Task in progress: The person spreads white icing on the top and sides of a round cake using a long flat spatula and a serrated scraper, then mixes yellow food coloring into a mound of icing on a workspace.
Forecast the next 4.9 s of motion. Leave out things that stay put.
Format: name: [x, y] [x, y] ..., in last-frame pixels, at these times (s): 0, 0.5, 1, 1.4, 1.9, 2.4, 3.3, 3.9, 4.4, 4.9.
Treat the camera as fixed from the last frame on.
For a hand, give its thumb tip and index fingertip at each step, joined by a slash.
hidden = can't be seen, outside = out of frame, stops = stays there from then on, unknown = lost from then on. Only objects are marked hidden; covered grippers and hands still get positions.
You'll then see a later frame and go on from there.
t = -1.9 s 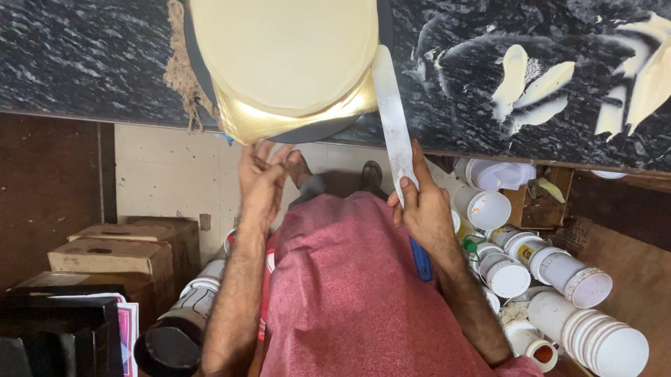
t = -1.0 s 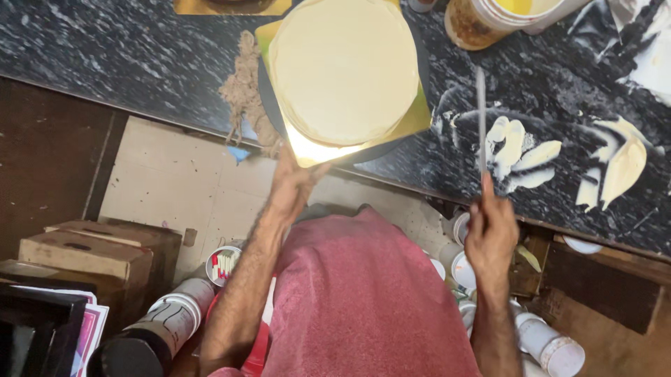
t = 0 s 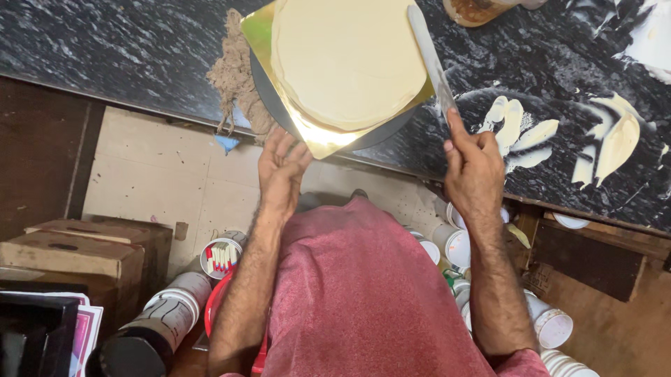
round iced cake on gold board: [347, 54] [344, 56] [340, 58] [336, 53] [343, 56] [350, 67] [338, 69] [352, 62] [357, 45] [404, 82]
dark round turntable: [372, 136] [331, 145] [287, 127] [339, 142] [330, 145] [317, 141] [285, 124] [328, 141] [345, 136] [350, 154]
long spatula with blue handle: [445, 96] [437, 93] [411, 93] [360, 117] [367, 126] [418, 111] [395, 122] [395, 124] [390, 121] [397, 143]
left hand: [301, 166]/[286, 126] [293, 164]/[276, 129] [296, 166]/[281, 127] [318, 186]/[322, 146] [319, 182]/[326, 151] [254, 82]/[270, 77] [342, 190]/[342, 158] [309, 150]/[297, 125] [356, 211]/[366, 166] [342, 174]/[341, 147]
right hand: [445, 144]/[448, 112] [436, 140]/[438, 108] [416, 145]/[416, 111] [388, 161]/[379, 130] [396, 174]/[386, 139] [431, 159]/[425, 128] [408, 171]/[398, 139] [402, 171]/[396, 138] [397, 168]/[394, 135] [440, 212]/[436, 175]

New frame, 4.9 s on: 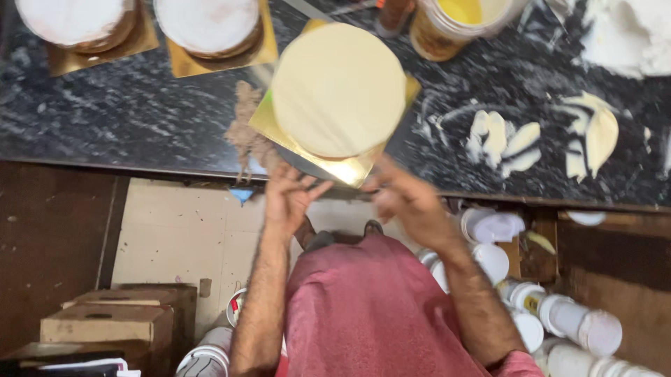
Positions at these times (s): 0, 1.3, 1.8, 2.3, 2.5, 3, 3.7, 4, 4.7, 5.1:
round iced cake on gold board: [337, 92] [299, 103] [300, 80] [287, 113] [289, 134] [297, 160] [294, 159] [292, 154] [292, 150] [287, 147]
dark round turntable: [304, 165] [308, 184] [320, 164] [363, 101] [270, 55] [279, 81] [276, 80] [275, 76] [279, 72] [268, 68]
long spatula with blue handle: [341, 147] [431, 155] [486, 136] stops
white triangular serrated scraper: hidden hidden hidden outside outside outside outside outside [367, 46] [367, 46]
white-capped bottle of brown liquid: [394, 15] [394, 15] [394, 15] [394, 15] outside outside stops
left hand: [299, 185]/[295, 161] [249, 166]/[252, 159] [266, 170]/[272, 162] [242, 184]/[252, 178] [240, 192]/[252, 184] [251, 215]/[258, 202] [254, 209]/[262, 198] [252, 204]/[262, 196] [250, 202]/[262, 193] [255, 207]/[265, 198]
right hand: [384, 198]/[374, 166] [447, 181]/[453, 161] [475, 186]/[482, 157] [377, 61]/[384, 34] [343, 13]/outside outside outside outside [385, 41]/[380, 28] outside

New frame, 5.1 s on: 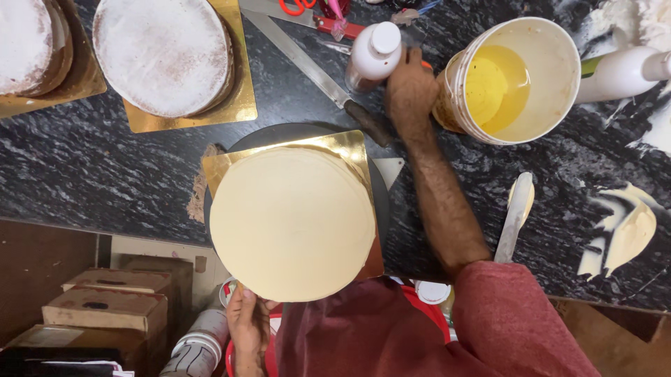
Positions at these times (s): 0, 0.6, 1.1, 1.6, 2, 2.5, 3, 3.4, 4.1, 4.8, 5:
round iced cake on gold board: [292, 222] [297, 215] [303, 198] [315, 182] [295, 182] [292, 201] [296, 192] [295, 200] [284, 206] stops
dark round turntable: [288, 132] [292, 127] [300, 114] [304, 256] [292, 258] [297, 269] [314, 258] [314, 266] [292, 271] [277, 270] [325, 265]
rectangular metal scraper: hidden hidden [448, 167] [399, 278] [347, 284] [380, 279] [408, 304] [399, 302] [364, 275] stops
orange-handled scissors: [417, 63] [398, 96] [398, 96] hidden hidden hidden hidden hidden hidden hidden hidden
left hand: [245, 289]/[258, 278] [247, 282]/[261, 273] [239, 264]/[253, 250] [250, 237]/[263, 226] [236, 241]/[243, 223] [236, 257]/[246, 234] [271, 283]/[263, 250] [265, 291]/[250, 249] [279, 318]/[284, 273] [279, 316]/[284, 273] [250, 295]/[233, 253]
right hand: [397, 71]/[403, 52] [410, 56]/[441, 32] [445, 161]/[451, 157] [402, 284]/[403, 272] [356, 283]/[352, 269] [378, 275]/[383, 259] [411, 313]/[438, 304] [404, 309]/[413, 310] [367, 289]/[358, 285] stops

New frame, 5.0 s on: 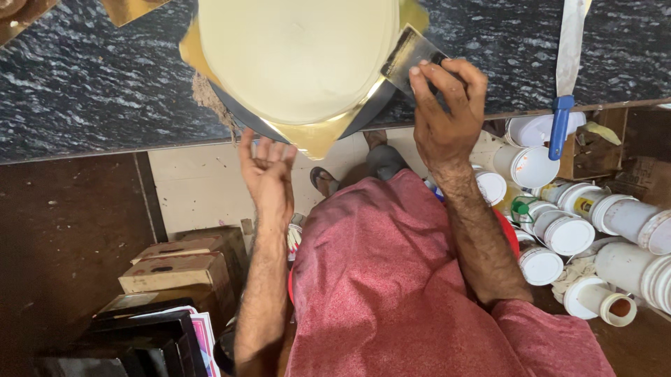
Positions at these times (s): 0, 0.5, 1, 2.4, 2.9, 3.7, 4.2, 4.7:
round iced cake on gold board: [299, 48] [297, 51] [297, 49] [301, 43] [296, 39] [292, 18] [274, 23] [273, 24]
dark round turntable: [362, 115] [307, 138] [353, 125] [354, 124] [294, 130] [321, 127] [309, 127] [305, 129]
white triangular serrated scraper: outside outside outside outside outside outside outside [413, 14]
rectangular metal scraper: [414, 63] [415, 63] [416, 64] [413, 78] [403, 78] [497, 76] outside hidden
left hand: [290, 166]/[259, 129] [302, 176]/[278, 132] [318, 185]/[304, 141] [342, 190]/[328, 136] [345, 191]/[333, 133] [237, 114]/[247, 99] [229, 105]/[239, 93] [225, 103]/[229, 90]
right hand: [420, 88]/[411, 71] [421, 87]/[414, 71] [422, 95]/[416, 74] [423, 109]/[423, 83] [415, 110]/[417, 84] [491, 100]/[494, 76] outside [421, 15]/[410, 5]

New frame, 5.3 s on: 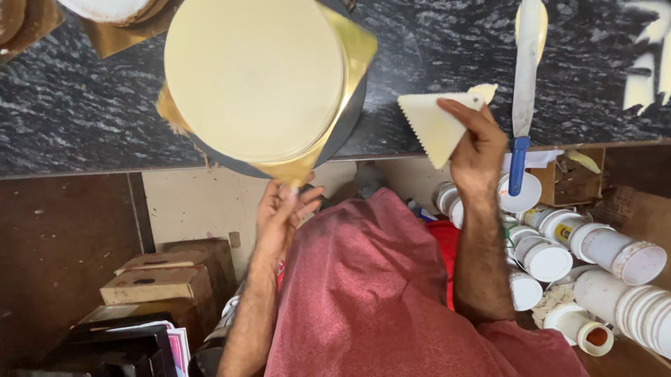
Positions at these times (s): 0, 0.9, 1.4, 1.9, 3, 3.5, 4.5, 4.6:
round iced cake on gold board: [257, 71] [267, 89] [263, 96] [253, 102] [243, 97] [253, 97] [275, 77] [272, 83]
dark round turntable: [341, 131] [276, 177] [342, 156] [333, 162] [312, 173] [356, 124] [314, 166] [312, 170]
white triangular serrated scraper: [438, 123] [443, 99] [390, 114] [384, 126] [380, 131] [388, 133] [434, 98] [446, 53]
left hand: [289, 188]/[291, 175] [256, 207]/[238, 168] [269, 213]/[251, 172] [283, 214]/[267, 173] [277, 212]/[252, 171] [292, 212]/[270, 172] [225, 159]/[246, 148] [225, 160]/[248, 150]
right hand: [462, 124]/[445, 100] [468, 115]/[454, 110] [394, 147]/[401, 131] [382, 159]/[391, 143] [380, 166]/[387, 151] [384, 169]/[392, 152] [454, 119]/[453, 118] [467, 76]/[463, 74]

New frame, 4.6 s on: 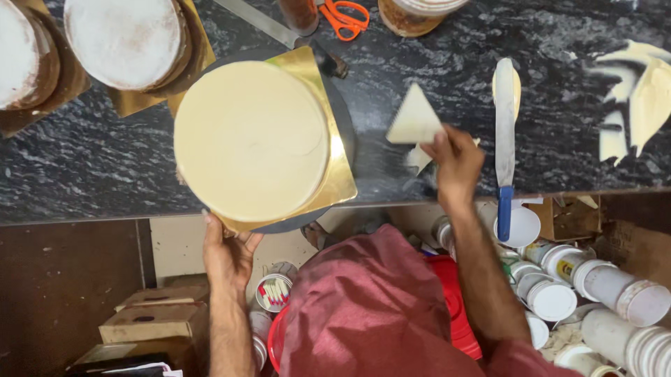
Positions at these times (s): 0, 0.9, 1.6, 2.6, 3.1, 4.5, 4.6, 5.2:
round iced cake on gold board: [254, 140] [253, 144] [261, 153] [249, 145] [248, 171] [235, 169] stops
dark round turntable: [294, 221] [243, 231] [311, 209] [334, 194] [330, 210] [287, 245] [294, 243] [313, 230]
white triangular serrated scraper: [415, 118] [374, 101] [374, 101] [374, 101] hidden hidden hidden hidden
rectangular metal scraper: hidden [377, 130] [358, 161] [471, 98] [397, 166] [347, 195] [368, 178] [364, 190]
left hand: [207, 217]/[230, 204] [156, 182]/[183, 175] [282, 254]/[273, 226] [244, 263]/[221, 222] [246, 271]/[228, 229] [259, 274]/[244, 238] [258, 274]/[242, 238] [257, 272]/[239, 236]
right hand: [438, 135]/[436, 132] [382, 137]/[383, 121] [362, 165]/[365, 163] [476, 115]/[478, 101] [409, 186]/[423, 190] [365, 210]/[372, 213] [378, 202]/[383, 206] [378, 203]/[384, 206]

